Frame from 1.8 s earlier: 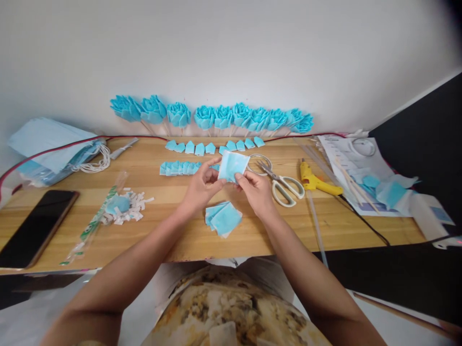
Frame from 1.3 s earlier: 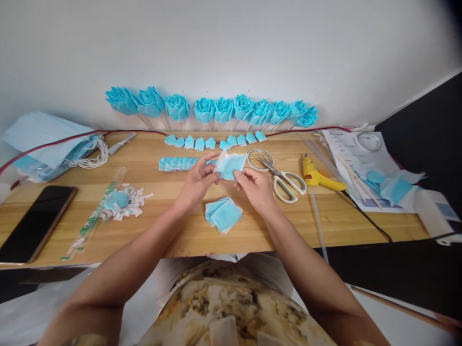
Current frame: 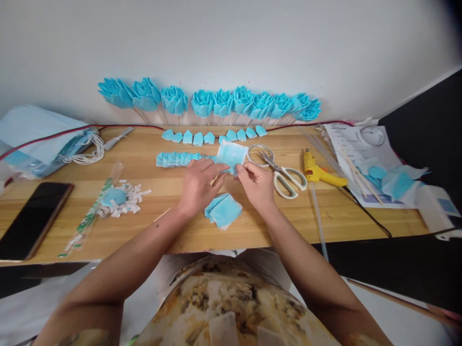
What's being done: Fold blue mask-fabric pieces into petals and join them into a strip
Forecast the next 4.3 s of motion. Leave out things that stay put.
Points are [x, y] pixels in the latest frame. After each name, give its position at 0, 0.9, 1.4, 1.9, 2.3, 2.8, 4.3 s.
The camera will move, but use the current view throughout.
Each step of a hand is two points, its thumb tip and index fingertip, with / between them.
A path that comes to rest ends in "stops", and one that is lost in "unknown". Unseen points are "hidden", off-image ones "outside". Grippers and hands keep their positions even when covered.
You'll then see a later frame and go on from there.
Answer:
blue mask-fabric square: [232, 157] [222, 162] [223, 163] [225, 172] [224, 167] [236, 154] [235, 155]
left hand: [224, 172]/[229, 170] [222, 167]/[219, 168] [225, 173]/[224, 174] [225, 172]/[222, 173] [219, 165]/[218, 167] [219, 159]/[220, 163] [107, 180]/[97, 161]
right hand: [237, 166]/[239, 180] [233, 170]/[228, 170] [232, 174]/[229, 180] [231, 175]/[227, 180] [233, 171]/[231, 178] [245, 161]/[246, 164] [244, 162]/[247, 164]

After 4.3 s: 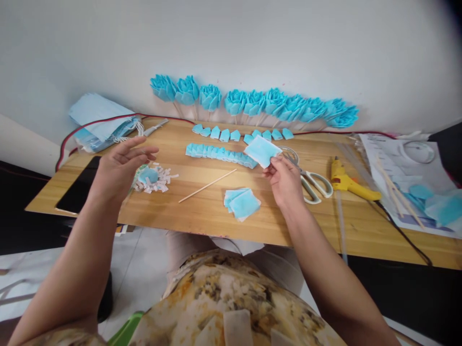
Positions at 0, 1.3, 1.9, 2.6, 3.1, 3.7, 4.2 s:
left hand: [151, 157]/[145, 140] [150, 160]/[150, 150] [153, 162]/[153, 143] [150, 158]/[151, 161] [154, 162]/[154, 158] [151, 160]/[153, 149] [151, 160]/[154, 151]

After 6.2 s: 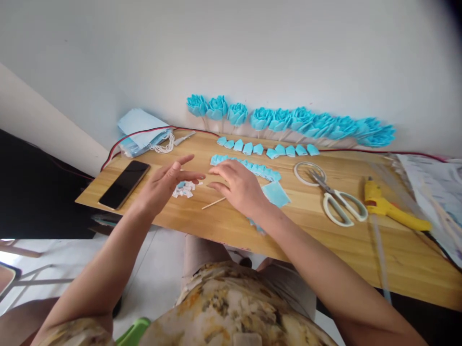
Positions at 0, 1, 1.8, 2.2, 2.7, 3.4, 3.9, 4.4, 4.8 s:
left hand: [182, 162]/[192, 156] [187, 195]/[192, 191] [195, 190]/[197, 193] [194, 190]/[198, 189] [193, 193]/[196, 190] [191, 188]/[193, 187] [196, 179]/[196, 188] [194, 179]/[194, 185] [173, 184]/[177, 184]
right hand: [208, 182]/[206, 175] [204, 181]/[200, 180] [205, 180]/[204, 184] [221, 177]/[210, 179] [213, 182]/[205, 189] [219, 181]/[205, 185] [219, 179]/[201, 184] [240, 168]/[226, 166] [247, 180]/[243, 175]

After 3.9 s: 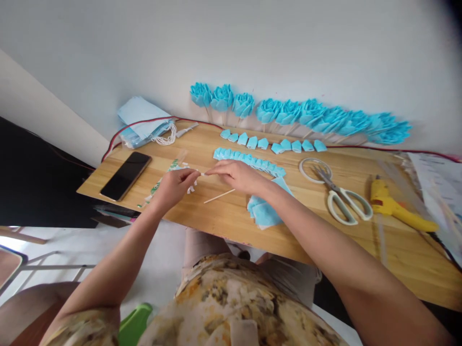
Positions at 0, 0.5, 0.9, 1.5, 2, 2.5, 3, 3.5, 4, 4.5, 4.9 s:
small white tape-backing strip: [202, 174] hidden hidden hidden hidden hidden hidden [194, 170] stops
left hand: [200, 173]/[200, 181] [198, 173]/[197, 179] [177, 177]/[180, 177] [220, 171]/[221, 167] [200, 160]/[200, 162] [181, 187]/[188, 183] [181, 187]/[186, 178] [186, 182]/[194, 175] [187, 180]/[196, 172] [192, 180]/[197, 171] [196, 182]/[197, 169]
right hand: [223, 173]/[204, 178] [246, 162]/[231, 160] [253, 175]/[250, 170] [231, 158]/[226, 169] [240, 170]/[233, 179] [218, 182]/[209, 182] [196, 171]/[197, 173] [200, 168]/[199, 170] [196, 168]/[196, 174] [196, 168]/[195, 174] [200, 166]/[198, 172]

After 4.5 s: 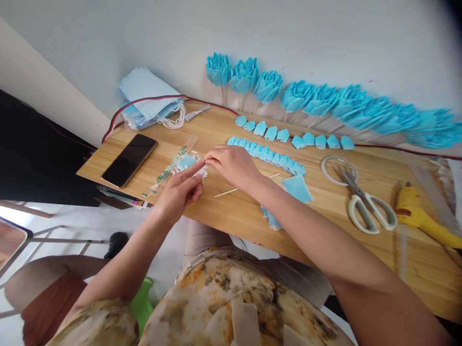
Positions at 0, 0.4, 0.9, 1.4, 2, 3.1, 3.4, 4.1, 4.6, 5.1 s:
left hand: [204, 173]/[208, 161] [209, 176]/[208, 159] [188, 172]/[195, 163] [202, 165]/[199, 166] [203, 164]/[199, 166] [208, 161]/[207, 160] [211, 164]/[210, 164] [192, 186]/[198, 185] [191, 187]/[197, 182] [194, 186]/[201, 181]
right hand: [207, 159]/[205, 165] [212, 157]/[209, 163] [207, 158]/[204, 161] [203, 158]/[201, 163] [216, 159]/[215, 157] [214, 162]/[216, 164] [213, 163]/[216, 165] [220, 177]/[211, 179] [210, 180]/[205, 182] [209, 172]/[207, 176]

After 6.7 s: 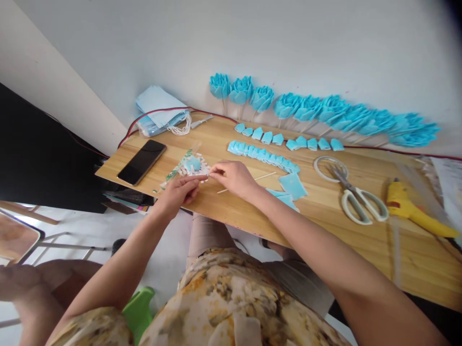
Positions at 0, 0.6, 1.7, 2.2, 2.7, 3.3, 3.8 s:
small white tape-backing strip: hidden hidden [216, 168] [218, 171] [230, 173] [240, 181] [253, 181]
left hand: [202, 181]/[209, 179] [202, 180]/[209, 177] [218, 170]/[215, 176] [217, 170]/[218, 175] [232, 175]/[227, 180] [243, 182]/[238, 186] [258, 182]/[247, 192]
right hand: [211, 174]/[209, 178] [212, 175]/[203, 175] [216, 167]/[216, 170] [224, 174]/[217, 175] [233, 174]/[228, 170] [241, 181]/[236, 182] [257, 181]/[252, 181]

